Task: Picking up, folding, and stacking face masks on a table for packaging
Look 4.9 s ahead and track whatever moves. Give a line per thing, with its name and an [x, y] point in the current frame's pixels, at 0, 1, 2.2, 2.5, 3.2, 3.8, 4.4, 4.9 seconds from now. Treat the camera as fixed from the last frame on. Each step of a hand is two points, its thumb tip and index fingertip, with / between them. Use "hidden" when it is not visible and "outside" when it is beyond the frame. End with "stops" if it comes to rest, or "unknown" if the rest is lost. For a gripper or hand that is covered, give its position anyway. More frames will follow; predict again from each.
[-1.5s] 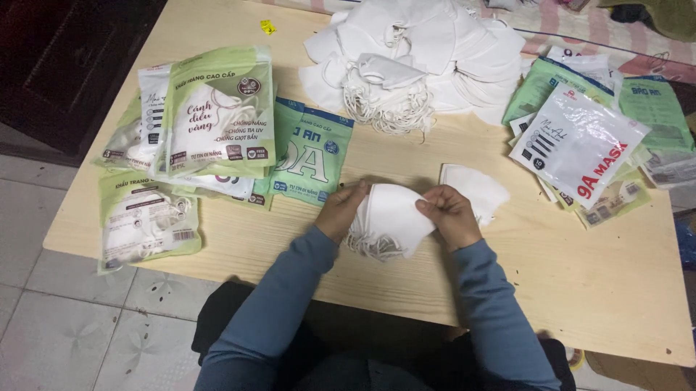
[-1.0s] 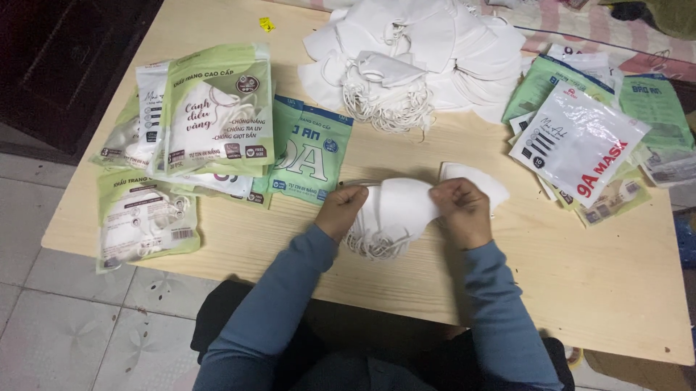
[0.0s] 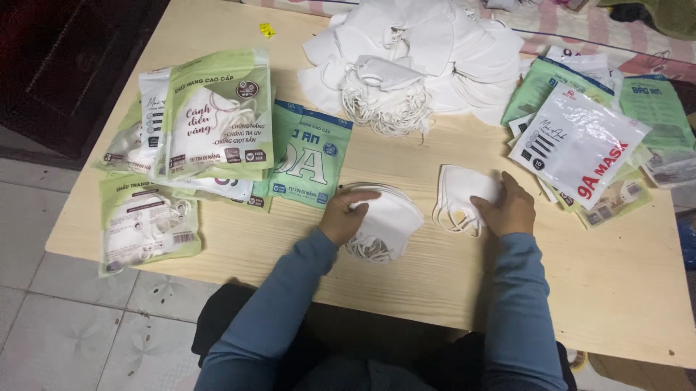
white folded face mask: [468, 197] [461, 198] [397, 208] hidden hidden hidden hidden hidden
white folded face mask: hidden hidden [470, 191] [467, 193] [465, 192] [460, 190] [388, 216] [385, 215]
left hand: [366, 201]/[378, 189] [370, 196]/[378, 195] [364, 185]/[374, 178] [366, 200]/[372, 204] [366, 199]/[373, 202] [366, 197]/[371, 196] [368, 192]/[378, 192] [368, 196]/[376, 199]
right hand: [470, 197]/[504, 173] [478, 192]/[479, 189] [469, 204]/[472, 199] [459, 203]/[470, 191] [469, 200]/[474, 190] [474, 201]/[475, 196] [404, 226]/[404, 220] [396, 224]/[396, 220]

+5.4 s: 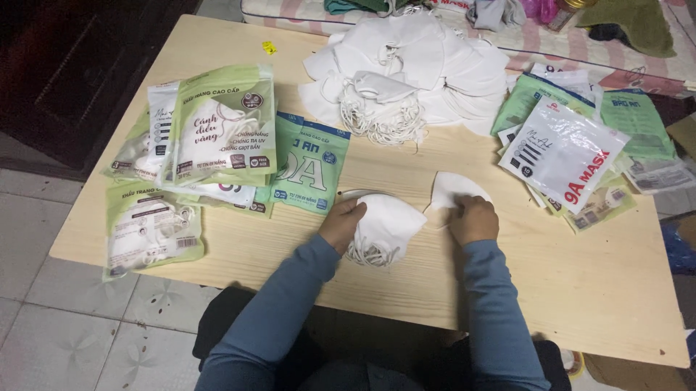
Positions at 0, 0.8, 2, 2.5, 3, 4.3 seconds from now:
stack of white face masks: [383, 228] [376, 229] [349, 186] [386, 220] [387, 226] [391, 227]
small stack of white face masks: hidden hidden [387, 217] [445, 210] [453, 206] [453, 206]
white folded face mask: [458, 195] [382, 221] hidden hidden hidden hidden
left hand: [363, 202]/[370, 203] [370, 194]/[379, 198] [321, 169]/[330, 168] [360, 191]/[371, 186] [370, 204]/[378, 197] [371, 202]/[382, 199]
right hand: [454, 211]/[459, 200] [392, 230]/[388, 219] [377, 242]/[370, 225] [459, 206]/[458, 195] [466, 204]/[477, 190] [458, 206]/[479, 186]

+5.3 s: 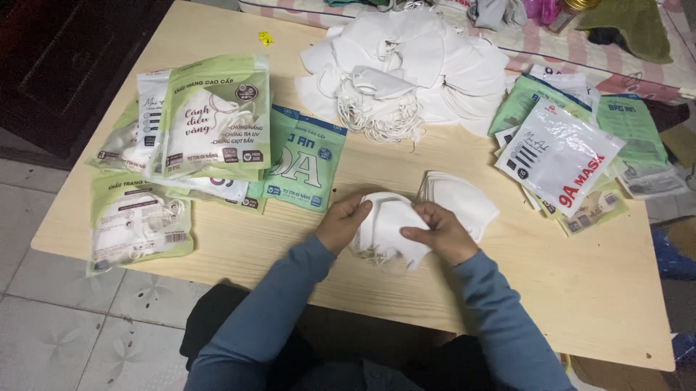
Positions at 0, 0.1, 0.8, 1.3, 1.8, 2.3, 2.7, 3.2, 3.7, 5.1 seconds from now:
right hand: [399, 233]/[405, 215] [394, 234]/[401, 218] [437, 206]/[450, 190] [457, 206]/[481, 184] [473, 192]/[477, 189] [411, 214]/[416, 212] [433, 203]/[436, 197] [456, 206]/[478, 187] [453, 204]/[459, 199] [461, 206]/[471, 200]

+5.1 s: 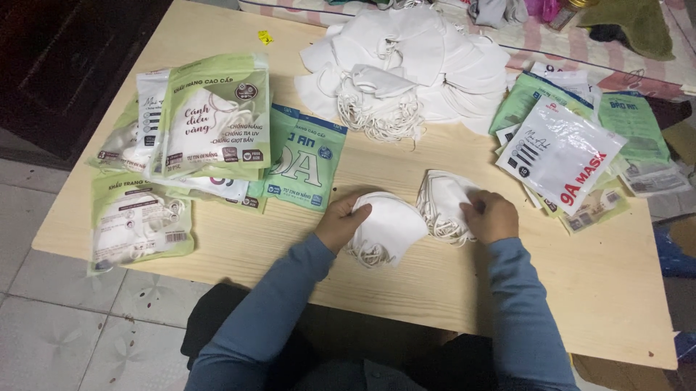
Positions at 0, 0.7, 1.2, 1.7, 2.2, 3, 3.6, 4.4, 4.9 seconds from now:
left hand: [372, 206]/[375, 191] [364, 198]/[368, 185] [375, 206]/[379, 193] [369, 205]/[373, 189] [364, 201]/[367, 186] [369, 205]/[373, 188] [360, 202]/[352, 176] [345, 192]/[359, 179] [359, 188]/[371, 190]
right hand: [462, 204]/[471, 199] [419, 223]/[424, 215] [400, 224]/[409, 215] [455, 208]/[472, 187] [453, 198]/[457, 193] [451, 202]/[461, 188] [420, 221]/[424, 184] [389, 237]/[392, 221] [409, 222]/[414, 203]

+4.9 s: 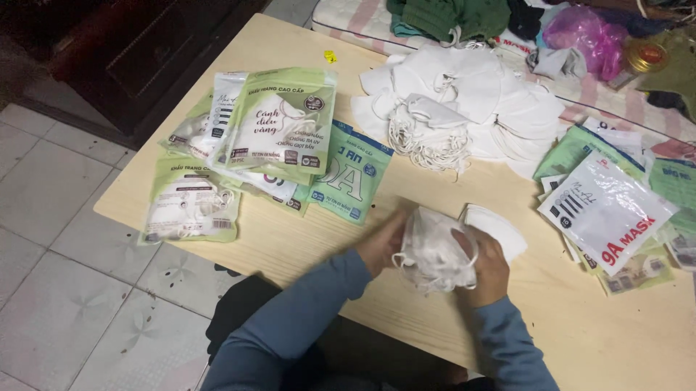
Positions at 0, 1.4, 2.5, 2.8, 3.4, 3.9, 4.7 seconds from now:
stack of white face masks: [435, 250] [401, 270] [403, 269] [406, 269] stops
left hand: [410, 207]/[416, 212] [399, 212]/[415, 226] [401, 222]/[424, 241] [403, 221]/[415, 230] [405, 211]/[409, 218] [408, 209]/[407, 216] [414, 209]/[411, 220]
right hand: [447, 250]/[455, 233] [417, 280]/[417, 261] [433, 268]/[428, 252] [424, 276]/[431, 252] [426, 272]/[431, 248] [425, 270]/[428, 249] [432, 269]/[434, 245]

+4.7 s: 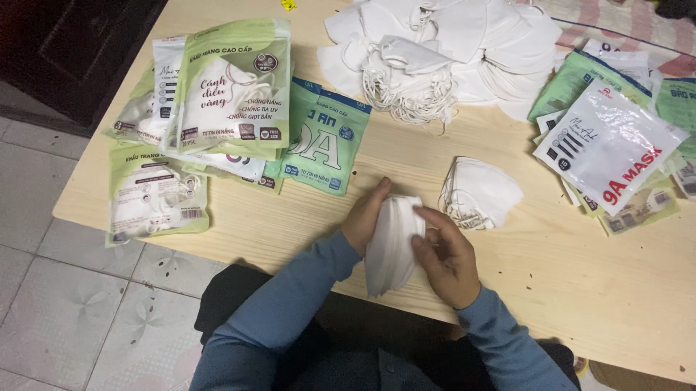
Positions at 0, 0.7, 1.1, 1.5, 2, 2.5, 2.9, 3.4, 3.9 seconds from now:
stack of white face masks: [394, 243] [394, 243] [394, 243] [394, 243] [394, 244] [394, 243] [400, 236] [456, 229] [558, 240]
left hand: [391, 175]/[394, 185] [388, 178]/[393, 185] [386, 176]/[391, 184] [389, 179]/[393, 185] [391, 177]/[394, 183] [389, 175]/[392, 182] [393, 174]/[393, 186] [413, 190]/[405, 181] [554, 177]/[543, 176]
right hand: [416, 240]/[416, 214] [416, 241]/[412, 216] [411, 243]/[416, 217] [403, 251]/[410, 223] [414, 244]/[410, 220] [411, 244]/[409, 220] [410, 242]/[428, 199] [472, 230]/[470, 210] [577, 243]/[573, 225]

